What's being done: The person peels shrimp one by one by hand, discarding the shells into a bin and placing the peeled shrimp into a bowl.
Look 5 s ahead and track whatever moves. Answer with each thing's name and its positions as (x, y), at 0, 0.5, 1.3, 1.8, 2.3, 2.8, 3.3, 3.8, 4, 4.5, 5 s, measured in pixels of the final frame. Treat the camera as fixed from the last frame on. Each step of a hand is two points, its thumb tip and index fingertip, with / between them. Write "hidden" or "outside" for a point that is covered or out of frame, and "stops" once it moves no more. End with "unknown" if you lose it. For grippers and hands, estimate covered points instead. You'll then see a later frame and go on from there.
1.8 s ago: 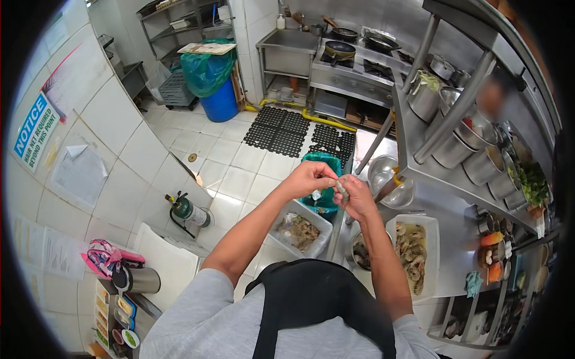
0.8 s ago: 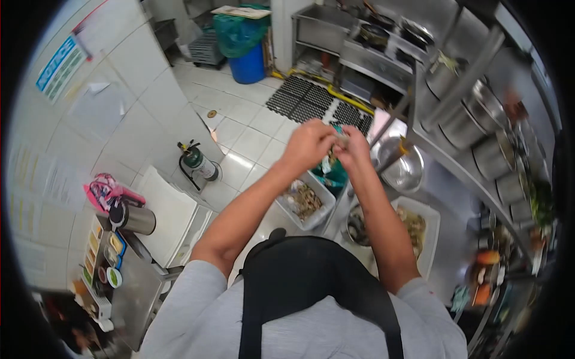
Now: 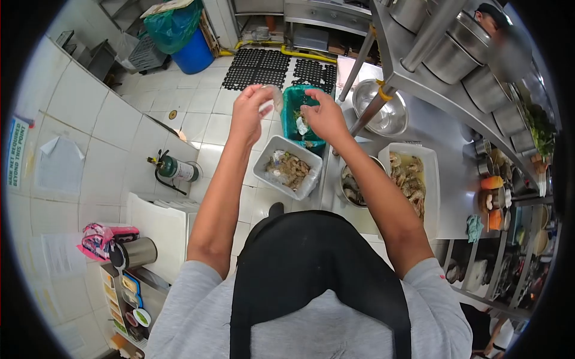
raw grey shrimp: (275, 96) (303, 102) (360, 151) (354, 154) (363, 167) hidden hidden hidden hidden hidden hidden
raw grey shrimp: hidden hidden hidden hidden hidden hidden hidden (437, 194) (420, 172) (311, 104) (290, 88)
left hand: (268, 88)/(269, 88) (295, 102)/(302, 104) (351, 150)/(347, 159) (344, 152)/(336, 159) (331, 141)/(322, 148) (305, 142)/(305, 119) (326, 146)/(327, 140) (421, 186)/(425, 174) (420, 175)/(419, 167) (309, 103)/(309, 103) (289, 88)/(289, 87)
right hand: (305, 108)/(308, 95) (309, 108)/(307, 99) (370, 165)/(371, 159) (366, 173)/(368, 163) (364, 178)/(369, 168) (427, 183)/(426, 180) (411, 208)/(412, 201) (440, 199)/(434, 200) (426, 184)/(420, 188) (311, 115)/(319, 112) (296, 94)/(301, 103)

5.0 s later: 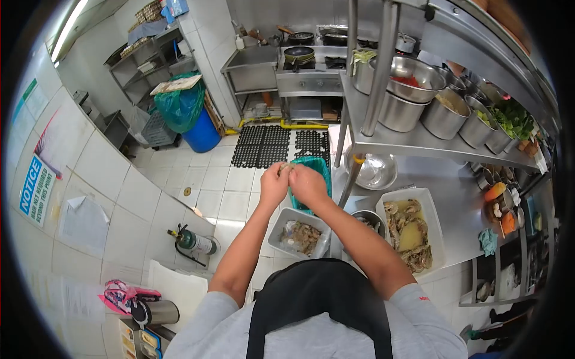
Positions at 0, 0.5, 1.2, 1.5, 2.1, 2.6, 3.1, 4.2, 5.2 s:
raw grey shrimp: (287, 167) (293, 180) (297, 170) (300, 166) (304, 158) (304, 158) (314, 171) (310, 168) (312, 166)
left hand: (286, 167)/(287, 166) (291, 182)/(292, 171) (297, 172)/(298, 178) (295, 167)/(298, 170) (298, 159)/(297, 160) (304, 161)/(304, 162) (303, 164)/(305, 161) (304, 166)/(303, 162) (302, 170)/(300, 167)
right hand: (293, 171)/(298, 177) (296, 190)/(303, 172) (303, 166)/(303, 165) (307, 159)/(301, 160) (302, 161)/(298, 153) (305, 157)/(310, 158) (312, 162)/(309, 164) (310, 157)/(308, 159) (313, 154)/(309, 157)

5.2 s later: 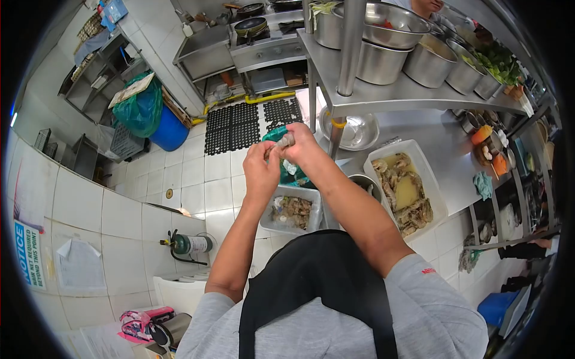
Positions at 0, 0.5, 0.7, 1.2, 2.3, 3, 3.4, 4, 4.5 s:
raw grey shrimp: (286, 141) (279, 138) (273, 133) (258, 142) (264, 155) (256, 163) (357, 192) hidden hidden
left hand: (276, 148)/(273, 145) (265, 138)/(263, 137) (262, 132)/(259, 132) (259, 141)/(258, 137) (264, 154)/(269, 153) (256, 155)/(259, 151) (360, 196)/(364, 181) (361, 211)/(365, 201) (379, 184)/(379, 178)
right hand: (284, 126)/(281, 131) (274, 125)/(278, 132) (282, 122)/(290, 132) (283, 170)/(290, 167) (268, 147)/(272, 145) (281, 182)/(283, 176) (406, 169)/(404, 167) (396, 175)/(393, 172) (392, 181)/(392, 174)

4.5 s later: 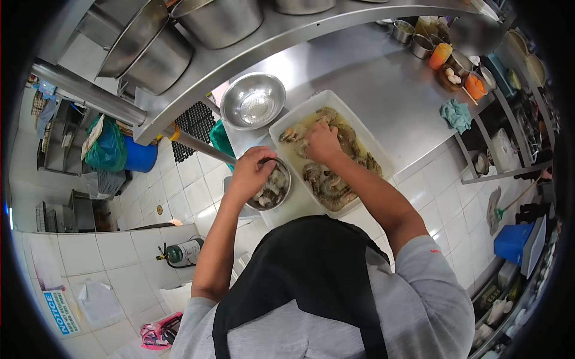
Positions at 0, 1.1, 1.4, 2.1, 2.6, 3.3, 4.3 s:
raw grey shrimp: hidden (344, 144) (329, 135) (181, 166) (176, 171) (174, 177) (157, 156)
left hand: (271, 164)/(273, 156) (340, 152)/(337, 143) (325, 136)/(330, 136) (184, 165)/(190, 168) (172, 168)/(178, 176) (168, 167)/(170, 177) (155, 163)/(155, 166)
right hand: (311, 146)/(311, 138) (350, 138)/(355, 137) (336, 130)/(333, 125) (181, 171)/(187, 168) (195, 180)/(197, 174) (175, 173)/(175, 167) (158, 157)/(153, 149)

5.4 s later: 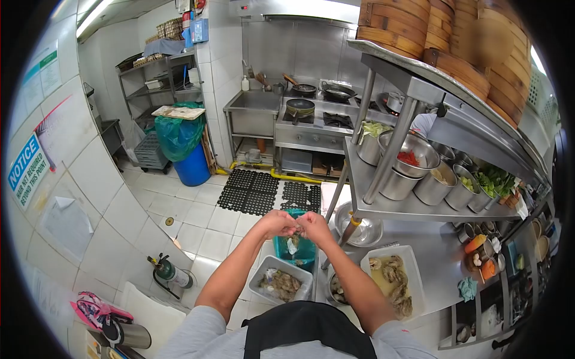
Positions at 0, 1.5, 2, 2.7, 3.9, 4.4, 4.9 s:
left hand: (295, 223)/(294, 223) (298, 225)/(298, 222) (293, 229)/(293, 225) (294, 232)/(298, 227) (291, 229)/(291, 231) (293, 234)/(297, 240) (293, 230)/(298, 236)
right hand: (297, 220)/(298, 222) (310, 221)/(303, 222) (298, 227)/(300, 228) (301, 225)/(304, 226) (295, 236)/(298, 233) (302, 235)/(304, 235) (300, 229)/(302, 230)

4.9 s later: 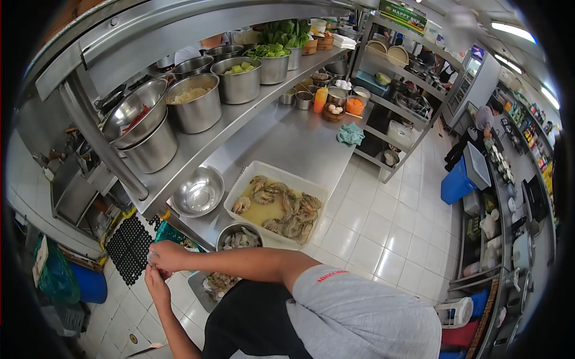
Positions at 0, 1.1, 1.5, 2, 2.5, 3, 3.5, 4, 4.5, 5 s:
raw grey shrimp: (153, 258) (151, 266) (156, 269) (171, 265) (239, 225) hidden hidden hidden hidden hidden
left hand: (152, 265)/(160, 263) (151, 274)/(160, 278) (156, 276)/(166, 284) (163, 271)/(171, 271) (192, 277)/(183, 269) (191, 273)/(185, 272) (197, 269)/(191, 268) (186, 262)/(181, 261) (186, 263)/(183, 263) (181, 264)/(181, 263)
right hand: (154, 259)/(156, 256) (151, 269)/(149, 265) (159, 270)/(161, 265) (174, 267)/(174, 261) (240, 227)/(238, 221) (291, 179)/(289, 179) (292, 202)/(295, 201) (268, 198)/(267, 197) (264, 191)/(260, 187) (270, 200)/(269, 200)

